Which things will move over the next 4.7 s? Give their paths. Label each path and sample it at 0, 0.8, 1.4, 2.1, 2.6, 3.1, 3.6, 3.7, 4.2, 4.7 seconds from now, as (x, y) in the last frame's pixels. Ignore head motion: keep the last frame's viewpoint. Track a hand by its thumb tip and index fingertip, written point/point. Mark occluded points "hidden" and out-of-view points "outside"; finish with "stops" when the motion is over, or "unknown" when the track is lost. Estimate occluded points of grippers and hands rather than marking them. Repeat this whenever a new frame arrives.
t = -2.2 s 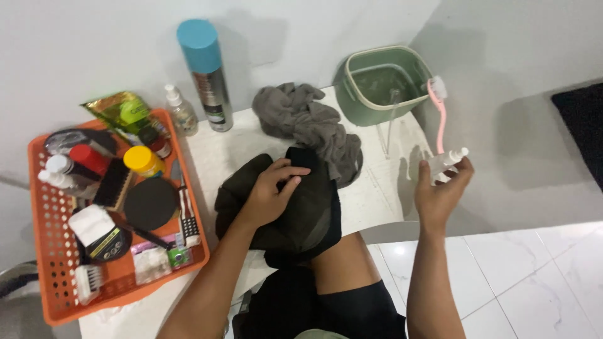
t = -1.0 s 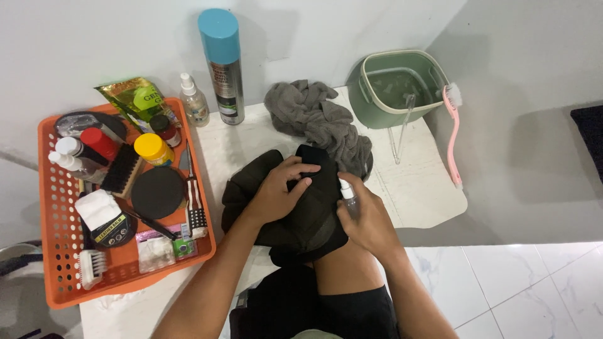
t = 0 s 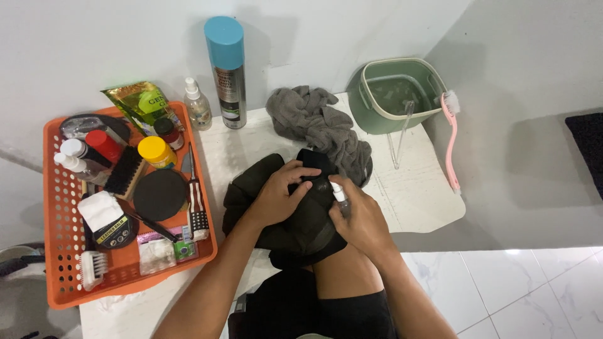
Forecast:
small clear spray bottle with white nozzle: (342, 202) (349, 210) (356, 196) (425, 178) (444, 171) stops
clear toothbrush: (403, 133) (403, 133) (403, 133) (403, 133) (403, 133) (403, 133) (401, 106) (408, 95) (404, 103) (353, 196)
right hand: (338, 209)/(331, 180) (341, 216)/(335, 188) (349, 204)/(345, 175) (417, 168)/(446, 149) (429, 167)/(467, 155) (381, 167)/(407, 134) (406, 122)/(406, 116) (411, 105)/(409, 99) (410, 107)/(407, 106) (360, 204)/(354, 201)

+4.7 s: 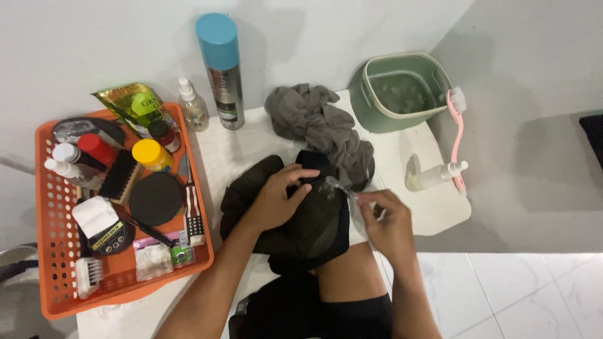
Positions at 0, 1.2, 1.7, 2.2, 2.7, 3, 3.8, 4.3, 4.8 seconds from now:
clear toothbrush: (354, 196) (349, 198) (352, 204) (359, 213) (361, 214) (363, 204) (365, 188) (357, 192) (355, 195)
right hand: (362, 203)/(356, 200) (357, 206)/(349, 202) (360, 212)/(354, 208) (366, 221)/(361, 217) (371, 221)/(362, 217) (372, 212)/(366, 208) (372, 197)/(366, 194) (362, 196)/(359, 196) (362, 202)/(356, 200)

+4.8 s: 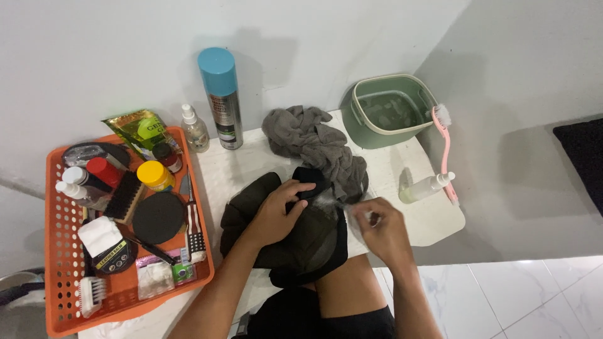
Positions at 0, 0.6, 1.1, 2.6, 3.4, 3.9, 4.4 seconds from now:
clear toothbrush: (349, 207) (356, 202) (357, 202) (328, 189) (327, 188) (346, 180) (366, 185)
right hand: (357, 214)/(351, 213) (365, 210)/(357, 207) (365, 209)/(359, 206) (333, 197)/(330, 196) (333, 197)/(330, 194) (344, 186)/(339, 189) (356, 185)/(351, 189)

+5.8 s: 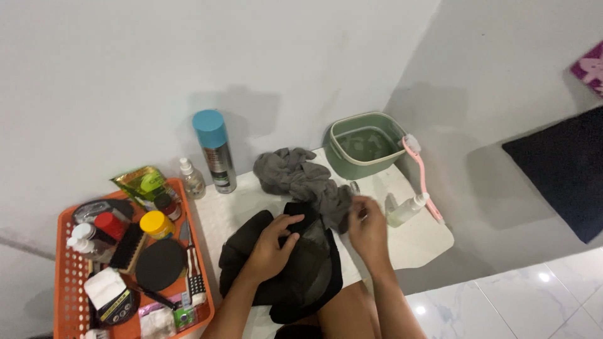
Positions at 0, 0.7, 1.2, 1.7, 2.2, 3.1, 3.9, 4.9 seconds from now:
gray cloth: (303, 184) (295, 182) (293, 184) (301, 183) (308, 186) (295, 188) (289, 188) (289, 189)
right hand: (353, 210)/(353, 200) (311, 240)/(306, 235) (311, 237)/(306, 233) (329, 245)/(328, 235) (349, 250)/(339, 239) (332, 232)/(319, 229) (325, 247)/(310, 247) (325, 242)/(317, 245)

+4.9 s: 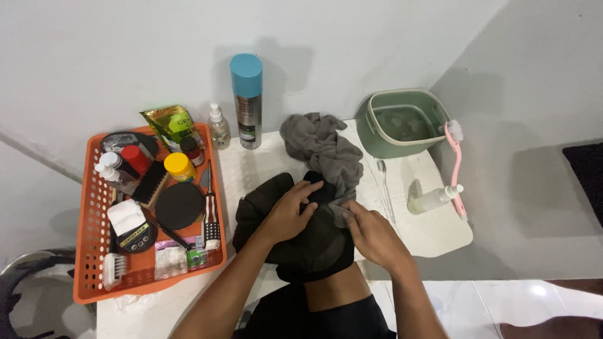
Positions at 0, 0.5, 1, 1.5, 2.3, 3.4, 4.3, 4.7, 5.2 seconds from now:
clear toothbrush: (387, 191) (387, 191) (387, 191) (387, 191) (387, 191) (384, 179) (397, 110) (404, 128) (370, 207)
gray cloth: (325, 155) (326, 156) (329, 154) (330, 145) (324, 143) (330, 148) stops
right hand: (350, 215)/(341, 217) (354, 208)/(343, 210) (341, 215)/(332, 211) (343, 183)/(345, 167) (346, 156)/(343, 138) (376, 204)/(385, 187) (406, 131)/(404, 130) (412, 139)/(410, 133) (379, 219)/(372, 211)

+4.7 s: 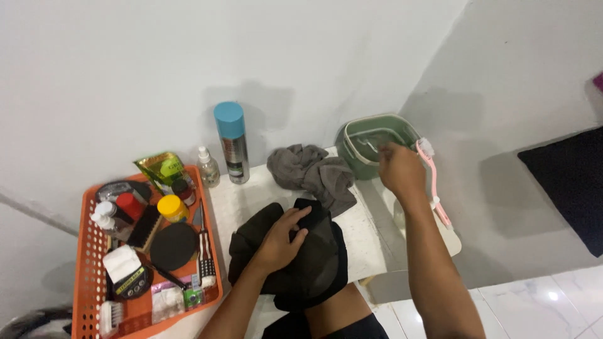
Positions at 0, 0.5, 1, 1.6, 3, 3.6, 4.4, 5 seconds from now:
clear toothbrush: (376, 149) (354, 225) (355, 236) (354, 250) (352, 249) (338, 238) (340, 237) (337, 243)
right hand: (385, 158)/(382, 152) (365, 236)/(358, 229) (368, 245)/(360, 240) (368, 256)/(359, 256) (364, 257)/(360, 254) (350, 244)/(341, 242) (350, 242)/(344, 240) (346, 247)/(342, 247)

